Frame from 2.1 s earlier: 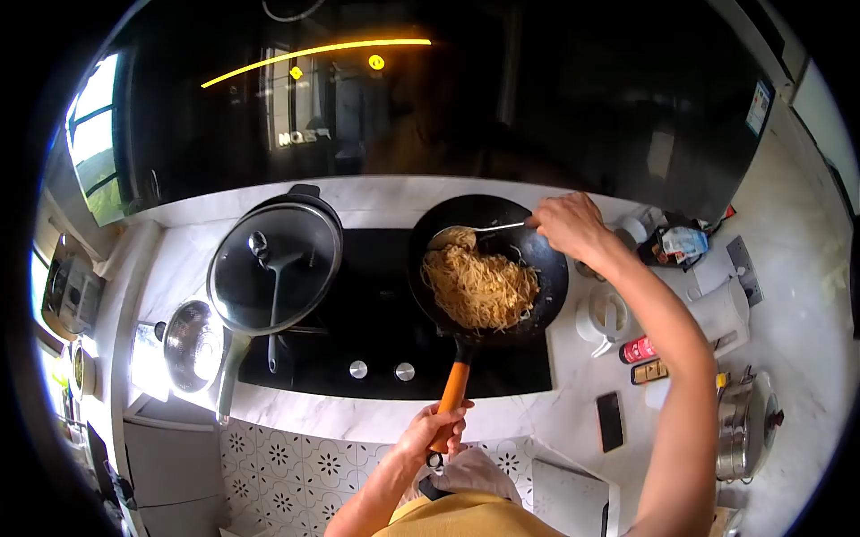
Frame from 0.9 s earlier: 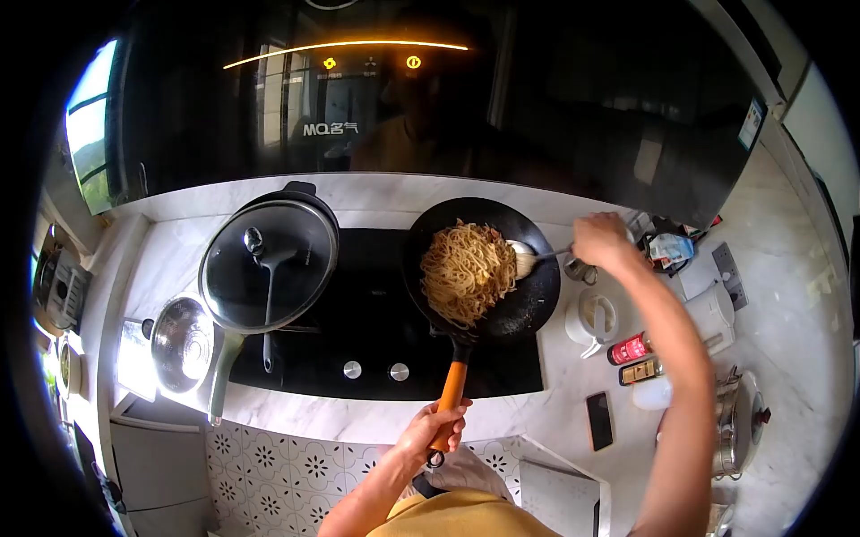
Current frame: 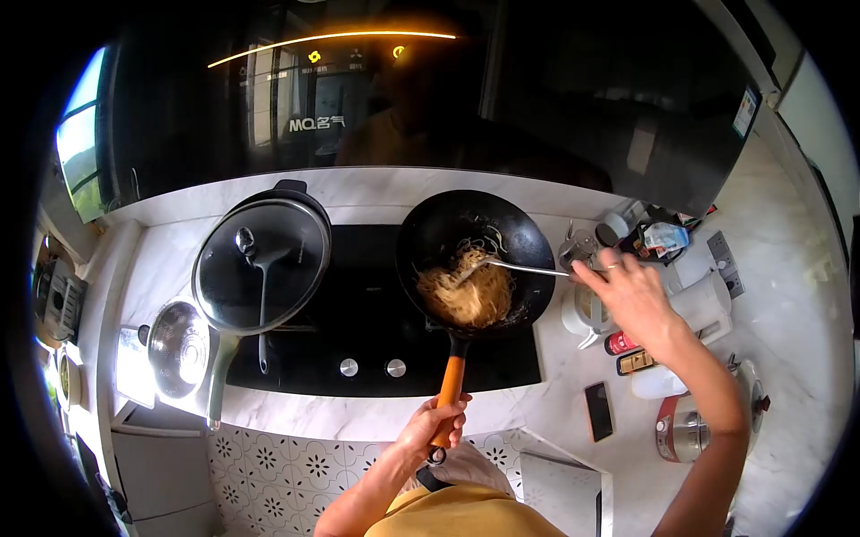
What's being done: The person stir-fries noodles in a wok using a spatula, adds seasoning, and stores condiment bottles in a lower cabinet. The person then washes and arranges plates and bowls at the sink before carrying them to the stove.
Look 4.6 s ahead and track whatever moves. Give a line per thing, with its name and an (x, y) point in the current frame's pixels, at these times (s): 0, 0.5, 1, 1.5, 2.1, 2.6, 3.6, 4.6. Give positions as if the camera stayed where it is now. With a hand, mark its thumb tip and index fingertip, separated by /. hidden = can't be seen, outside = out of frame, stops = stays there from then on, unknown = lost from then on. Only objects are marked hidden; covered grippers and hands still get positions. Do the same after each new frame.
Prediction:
black wok with orange handle: (474, 263) (473, 262) (471, 267) (481, 260) (493, 264) stops
metal spatula with wooden handle: (527, 268) (502, 281) (520, 309) (490, 304) (490, 331) stops
small steel oil pot with spout: (575, 250) (575, 250) (575, 250) (575, 250) (576, 250) (602, 244) (588, 271) (565, 216)
stir-fried noodles: (466, 289) (465, 272) (475, 269) stops
right hand: (611, 291)/(594, 264) (544, 330)/(533, 291) (559, 353)/(549, 318) (513, 358)/(520, 327) (579, 262)/(580, 264) (621, 246)/(612, 245) (601, 260)/(611, 259) (597, 196)/(588, 199)

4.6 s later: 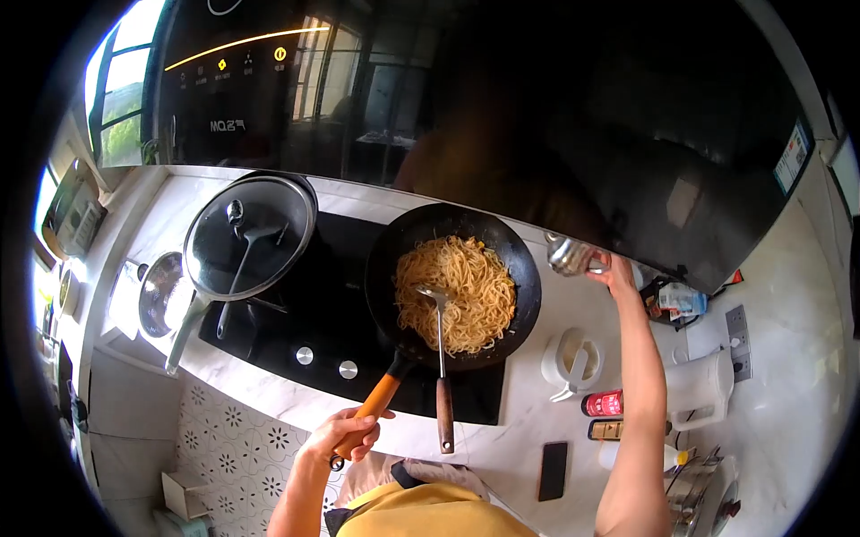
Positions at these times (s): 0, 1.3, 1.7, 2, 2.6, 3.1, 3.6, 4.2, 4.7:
metal spatula with wooden handle: (442, 360) (454, 346) (505, 366) (473, 300) (506, 290) (490, 276) (470, 254) (504, 335) (461, 334)
small steel oil pot with spout: (570, 255) (577, 285) stops
stir-fried noodles: (454, 293) (454, 293) (436, 293) (447, 274) (440, 273) (437, 276) (436, 296) (431, 308) (447, 291)
right hand: (608, 240)/(598, 241) (461, 421)/(464, 384) (549, 444)/(533, 398) (504, 343)/(506, 317) (541, 315)/(544, 318) (529, 302)/(535, 301) (521, 271)/(519, 257) (569, 408)/(537, 359) (492, 403)/(478, 352)

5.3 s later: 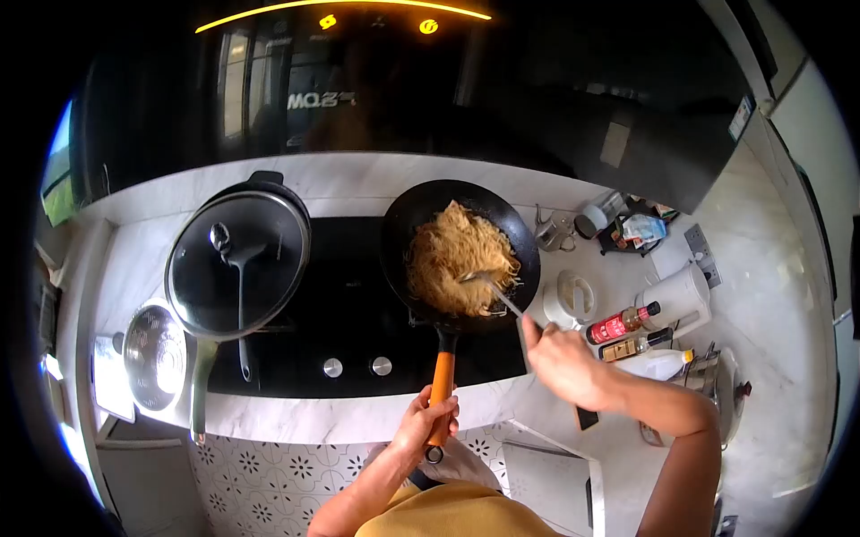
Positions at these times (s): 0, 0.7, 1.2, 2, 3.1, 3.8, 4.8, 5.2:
red and white seasoning packet: hidden (683, 203) (683, 203) (683, 198) (628, 331) (610, 360) (571, 194) (574, 194)
left hand: (456, 400)/(453, 390) (653, 345)/(658, 321) (688, 267)/(686, 256) (662, 279)/(658, 274) (643, 385)/(675, 356) (579, 369)/(579, 359) (531, 203)/(526, 186) (539, 204)/(533, 186)
right hand: (548, 351)/(533, 314) (609, 358)/(613, 338) (680, 219)/(677, 219) (675, 206)/(675, 209) (637, 337)/(635, 333) (604, 361)/(613, 352) (590, 204)/(588, 191) (594, 197)/(593, 185)

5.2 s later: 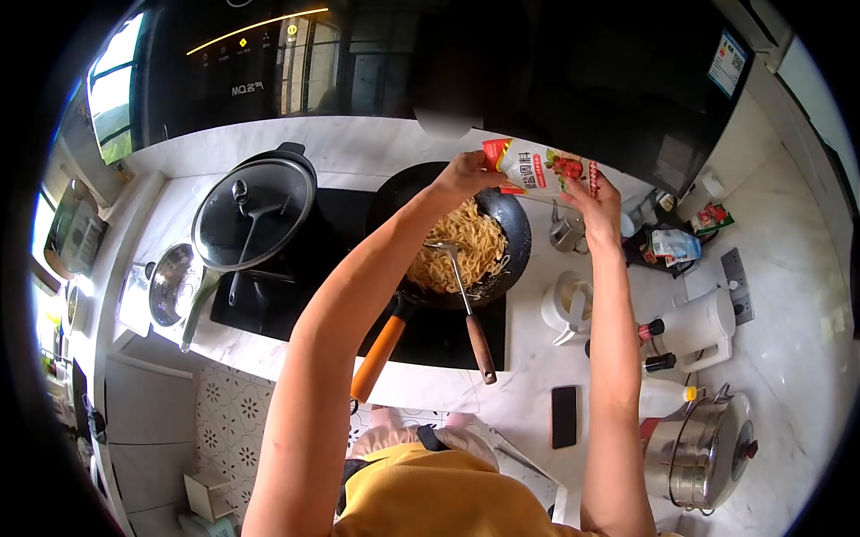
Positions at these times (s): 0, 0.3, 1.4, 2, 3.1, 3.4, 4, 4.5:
red and white seasoning packet: (540, 170) (530, 167) (507, 163) (528, 180) (637, 348) (649, 363) (659, 352) (577, 351)
left hand: (506, 180)/(507, 164) (496, 175)/(498, 164) (472, 173)/(473, 167) (486, 188)/(486, 185) (583, 335)/(626, 292) (560, 325)/(587, 302) (563, 329)/(570, 308) (409, 285)/(409, 286)
right hand: (570, 177)/(574, 166) (552, 185)/(556, 172) (528, 175)/(533, 164) (552, 189)/(553, 183) (605, 344)/(613, 333) (604, 358)/(621, 345) (609, 356)/(625, 345) (572, 369)/(582, 359)

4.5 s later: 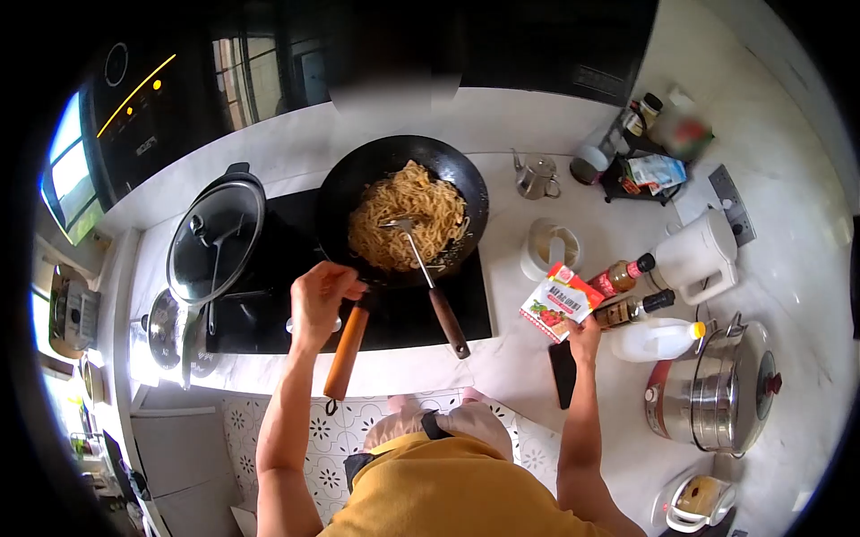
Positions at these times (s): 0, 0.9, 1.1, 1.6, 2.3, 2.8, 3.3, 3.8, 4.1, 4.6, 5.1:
metal spatula with wooden handle: (426, 274) (398, 259) (396, 229) (414, 260) (433, 169) (407, 177) (413, 211) (423, 234) (420, 225) (419, 193) (426, 242)
red and white seasoning packet: (560, 303) (507, 335) (485, 346) stops
stir-fried noodles: (407, 217) (380, 220) (388, 215) (395, 217) (378, 217) (382, 225) (382, 242) (383, 209) (384, 209) stops
left hand: (351, 275)/(353, 276) (339, 352)/(360, 348) (347, 354)/(364, 346) (348, 359)/(365, 343) (347, 360)/(362, 342) (346, 359)/(363, 342) (353, 359)/(368, 343) (355, 341)/(365, 340) (356, 345)/(366, 341) (362, 352)/(374, 346) (364, 348)/(374, 342)
right hand: (565, 322)/(574, 310) (428, 328)/(413, 281) (425, 283)/(412, 243) (452, 313)/(437, 271) (465, 175)/(475, 177) (442, 164)/(459, 156) (491, 223)/(445, 185) (469, 282)/(442, 245) (453, 268)/(434, 232) (459, 245)/(443, 207) (461, 295)/(445, 254)

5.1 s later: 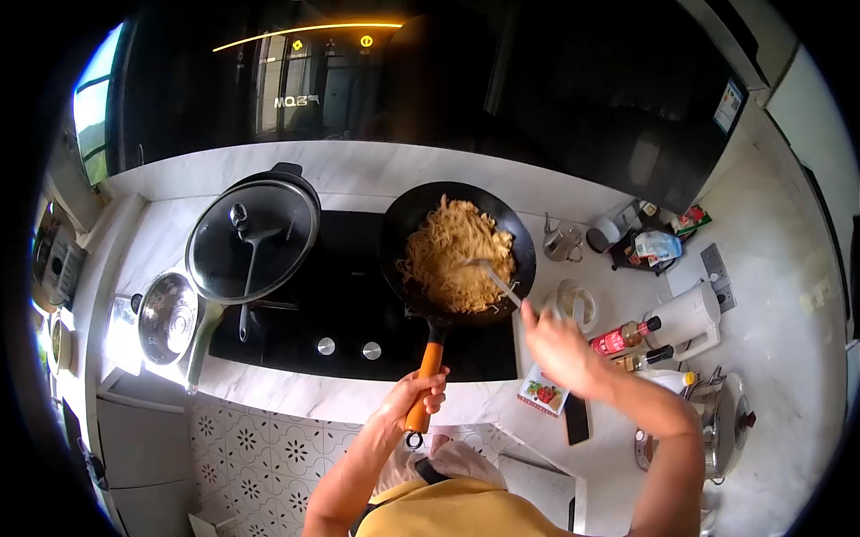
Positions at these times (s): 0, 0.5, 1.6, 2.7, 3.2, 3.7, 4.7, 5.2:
metal spatula with wooden handle: (505, 289) (484, 285) (490, 231) (523, 279) (506, 280) (483, 270) (517, 235) (513, 199)
stir-fried noodles: (458, 255) (459, 267) (448, 260) (461, 277) (449, 271) (445, 253) (443, 247) (441, 268)
right hand: (541, 337)/(531, 302) (528, 322)/(516, 291) (522, 239)/(529, 239) (595, 311)/(561, 290) (564, 321)/(538, 292) (530, 297)/(517, 274) (548, 229)/(555, 228) (537, 200)/(547, 202)

